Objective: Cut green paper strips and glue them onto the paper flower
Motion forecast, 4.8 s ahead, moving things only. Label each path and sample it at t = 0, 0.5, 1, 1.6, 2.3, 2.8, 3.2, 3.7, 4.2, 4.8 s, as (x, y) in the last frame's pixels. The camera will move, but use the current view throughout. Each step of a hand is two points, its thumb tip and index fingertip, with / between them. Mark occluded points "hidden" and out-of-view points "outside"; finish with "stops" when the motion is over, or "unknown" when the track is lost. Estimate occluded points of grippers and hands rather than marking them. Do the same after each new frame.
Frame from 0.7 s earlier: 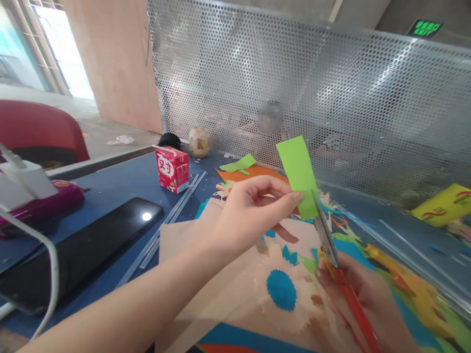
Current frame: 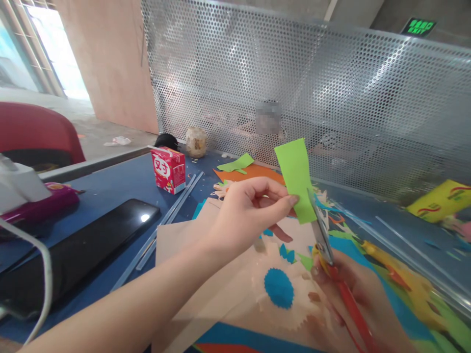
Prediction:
green paper strip: (296, 179) (298, 183) (297, 183) (299, 186) (302, 191) (303, 191) (302, 192) (301, 196) stops
left hand: (301, 199)/(293, 207) (302, 202)/(293, 209) (307, 202)/(293, 210) (306, 208)/(294, 213) (300, 203)/(292, 212) (302, 205)/(296, 210) (300, 204)/(294, 210) (303, 211)/(295, 214) (306, 211)/(296, 217) (305, 213)/(294, 218)
right hand: (307, 259)/(320, 282) (306, 259)/(320, 281) (306, 258)/(317, 277) (307, 257)/(314, 275) (307, 257)/(319, 276) (306, 260)/(318, 279) (307, 259)/(320, 277) (306, 259)/(323, 277) (306, 258)/(317, 273) (304, 259)/(312, 270)

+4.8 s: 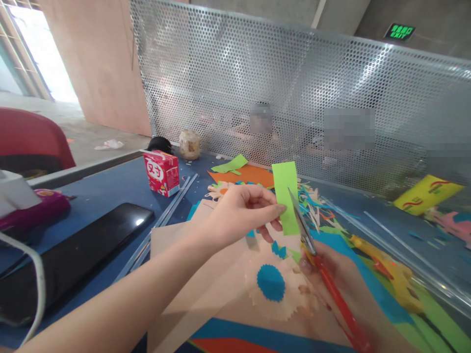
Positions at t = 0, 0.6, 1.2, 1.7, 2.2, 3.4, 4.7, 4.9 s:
green paper strip: (286, 197) (289, 194) (295, 191) (299, 194) (297, 200) (298, 204) (285, 200) (281, 198)
left hand: (291, 210)/(282, 215) (282, 205)/(278, 209) (276, 195)/(275, 200) (278, 199)/(275, 204) (278, 193)/(273, 199) (283, 206)/(275, 205) (275, 198)/(272, 200) (274, 197)/(270, 199)
right hand: (293, 254)/(301, 264) (293, 255)/(306, 270) (288, 257)/(314, 273) (290, 252)/(312, 270) (289, 255)/(315, 274) (288, 256)/(317, 271) (287, 255)/(312, 271) (286, 257)/(311, 270)

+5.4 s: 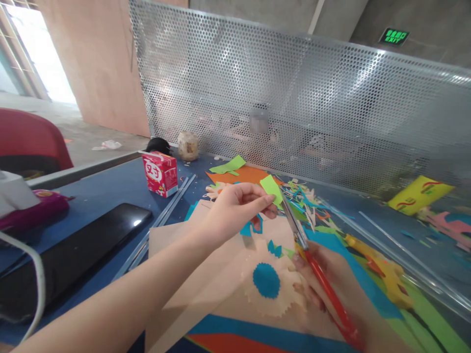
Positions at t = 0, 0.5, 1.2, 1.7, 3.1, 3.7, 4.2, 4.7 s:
red and yellow scissors: (306, 250) (306, 251) (313, 257) (318, 263) (315, 266) (315, 263) stops
green paper strip: (273, 191) (273, 192) (285, 195) (286, 197) (284, 206) (284, 207) (286, 211) (288, 215)
left hand: (277, 198)/(271, 204) (274, 199)/(267, 208) (284, 207)/(277, 216) (284, 208)/(277, 217) (283, 204)/(279, 217) (282, 202)/(277, 219) (282, 204)/(279, 222) (283, 207)/(279, 226)

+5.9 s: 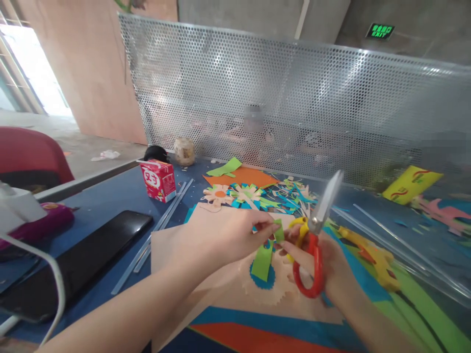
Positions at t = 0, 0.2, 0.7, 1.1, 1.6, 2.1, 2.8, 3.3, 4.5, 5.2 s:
red and yellow scissors: (313, 230) (308, 231) (314, 189) (311, 190) (308, 191) (288, 209) (301, 214) (316, 220) (335, 219) (288, 238)
green paper strip: (263, 260) (263, 262) (263, 258) (263, 258) (265, 254) (259, 229) (265, 237) (265, 245) (264, 269) (262, 250)
small green paper cutout: (278, 231) (279, 236) (294, 189) hidden hidden hidden hidden hidden hidden hidden
left hand: (276, 223)/(271, 239) (272, 235)/(273, 246) (264, 237)/(265, 220) (266, 237)/(271, 229) (271, 231)/(271, 223) (264, 205)/(254, 198) (277, 231)/(264, 229) (287, 241)/(278, 240) (284, 238)/(283, 221) (271, 204)/(269, 209)
right hand: (280, 240)/(289, 237) (280, 240)/(289, 239) (297, 189)/(298, 193) unknown

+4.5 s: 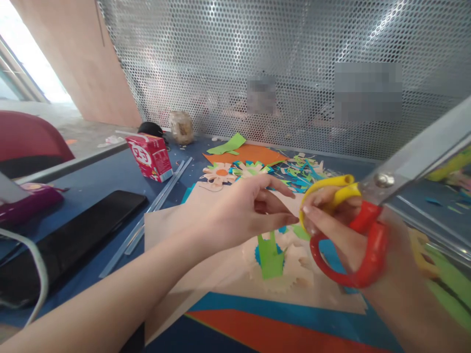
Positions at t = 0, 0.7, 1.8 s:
red and yellow scissors: (374, 194) (300, 219) (339, 209)
green paper strip: (270, 255) (267, 234) (281, 193)
left hand: (296, 219)/(295, 199) (280, 177)/(278, 184) (300, 193)/(304, 219)
right hand: (299, 204)/(313, 209) (281, 230)/(286, 224) (293, 220)/(302, 217)

